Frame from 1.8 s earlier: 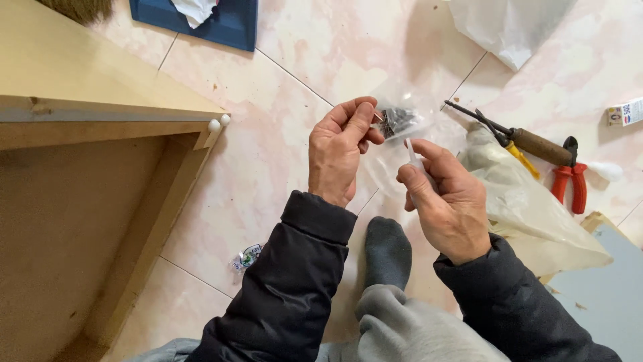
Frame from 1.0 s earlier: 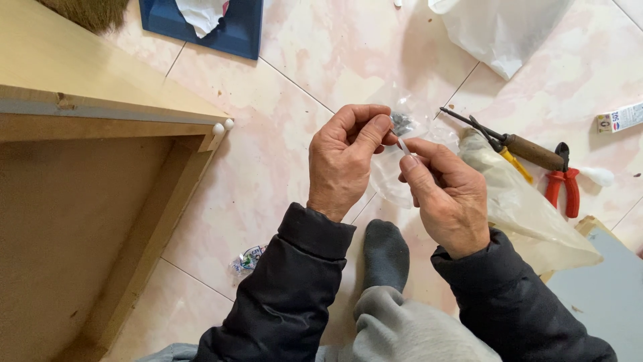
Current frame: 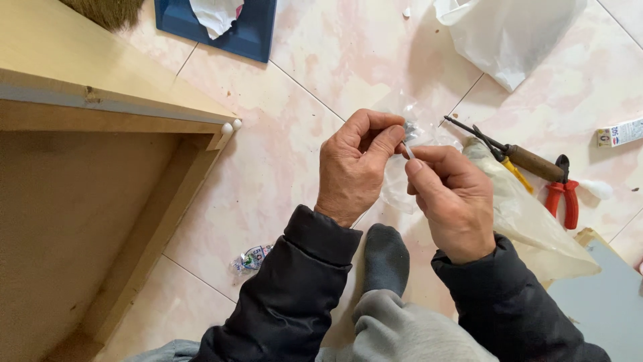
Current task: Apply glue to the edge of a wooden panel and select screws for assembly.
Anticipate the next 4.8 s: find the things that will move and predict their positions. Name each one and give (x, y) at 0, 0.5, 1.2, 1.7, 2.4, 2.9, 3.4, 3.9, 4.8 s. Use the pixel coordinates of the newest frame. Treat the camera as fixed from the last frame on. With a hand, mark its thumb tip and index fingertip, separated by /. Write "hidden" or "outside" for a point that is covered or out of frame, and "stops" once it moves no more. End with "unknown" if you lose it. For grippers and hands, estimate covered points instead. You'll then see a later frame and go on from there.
small white glue bottle: (416, 165) (375, 183) (135, 212) (151, 207) (119, 233) (124, 223) (128, 215) hidden hidden
small metal nail: (403, 143) (343, 135) (83, 185) (71, 172) (52, 185) (59, 174) (51, 177) (54, 173) (48, 172)
left hand: (399, 128)/(402, 121) (334, 124)/(337, 112) (42, 181)/(40, 184) (19, 163)/(40, 173) (14, 160)/(39, 165) (5, 177)/(38, 185) (10, 179)/(36, 179) (1, 175)/(30, 177) (3, 174)/(34, 165)
right hand: (416, 163)/(409, 152) (362, 155)/(358, 138) (101, 208)/(92, 191) (99, 186)/(71, 189) (67, 198)/(34, 217) (91, 187)/(82, 176) (93, 194)/(56, 193) (87, 185)/(77, 178) (75, 196)/(55, 186)

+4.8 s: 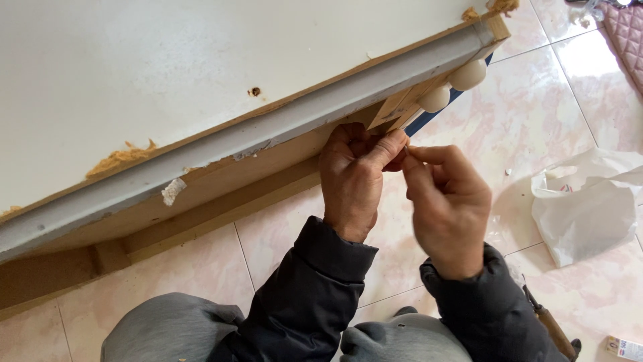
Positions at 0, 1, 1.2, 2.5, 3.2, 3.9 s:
small white glue bottle: hidden (431, 183) (439, 183) (486, 186) (477, 189) (473, 194)
small metal nail: (407, 148) (406, 140) (412, 147) (527, 161) (518, 160) (515, 174)
left hand: (396, 136)/(381, 137) (392, 143)/(380, 138) (391, 148)/(370, 146) (386, 171)/(371, 140) (430, 182)/(412, 165) (472, 213)/(463, 185)
right hand: (407, 165)/(405, 155) (409, 155)/(406, 143) (417, 163)/(416, 150) (503, 185)/(495, 158) (498, 188)/(496, 163) (493, 196)/(491, 169)

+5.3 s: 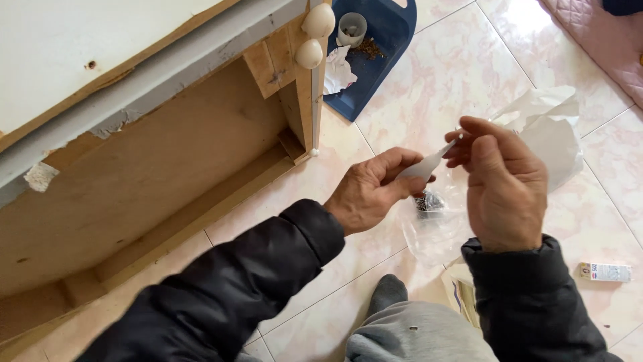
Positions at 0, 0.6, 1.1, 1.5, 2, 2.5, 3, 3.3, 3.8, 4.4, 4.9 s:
small white glue bottle: (420, 169) (327, 198) (291, 207) (301, 198) (309, 180) (325, 177) (329, 191) (328, 193) (333, 193) (329, 195) (325, 196)
pink and white wrapper scrap: (338, 70) (338, 70) (338, 70) (345, 57) (345, 58) (300, 110) (247, 205) (265, 204) (255, 207) (243, 210) (261, 205)
small metal nail: (451, 145) (349, 181) (304, 187) (315, 179) (324, 160) (347, 152) hidden hidden hidden hidden (357, 176)
left hand: (418, 186)/(427, 164) (330, 216)/(333, 194) (296, 222)/(300, 201) (306, 214)/(310, 196) (313, 195)/(316, 181) (334, 184)/(333, 171) (336, 198)/(338, 186) (331, 198)/(336, 188) (332, 206)/(339, 184) (329, 209)/(336, 187) (325, 209)/(333, 191)
right hand: (480, 143)/(467, 122) (369, 108)/(365, 93) (359, 90)/(356, 91) (350, 90)/(351, 89) (363, 90)/(360, 89) (368, 159)/(366, 158) (367, 172)/(367, 162) (385, 165)/(386, 155) (391, 166)/(394, 153) (387, 167)/(379, 154) (401, 162)/(392, 149)

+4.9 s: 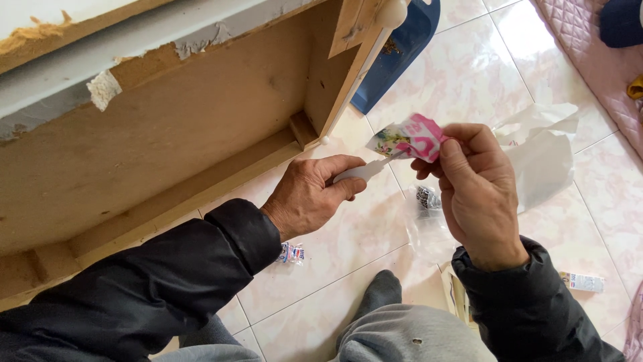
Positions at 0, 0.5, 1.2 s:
small white glue bottle: (359, 174) (356, 178) (369, 188)
pink and white wrapper scrap: (409, 139) (399, 150) (418, 171)
left hand: (359, 186)/(366, 169) (351, 191)/(360, 171) (367, 192)/(380, 197)
right hand: (449, 144)/(439, 132) (421, 162)/(409, 150) (429, 175)/(427, 173)

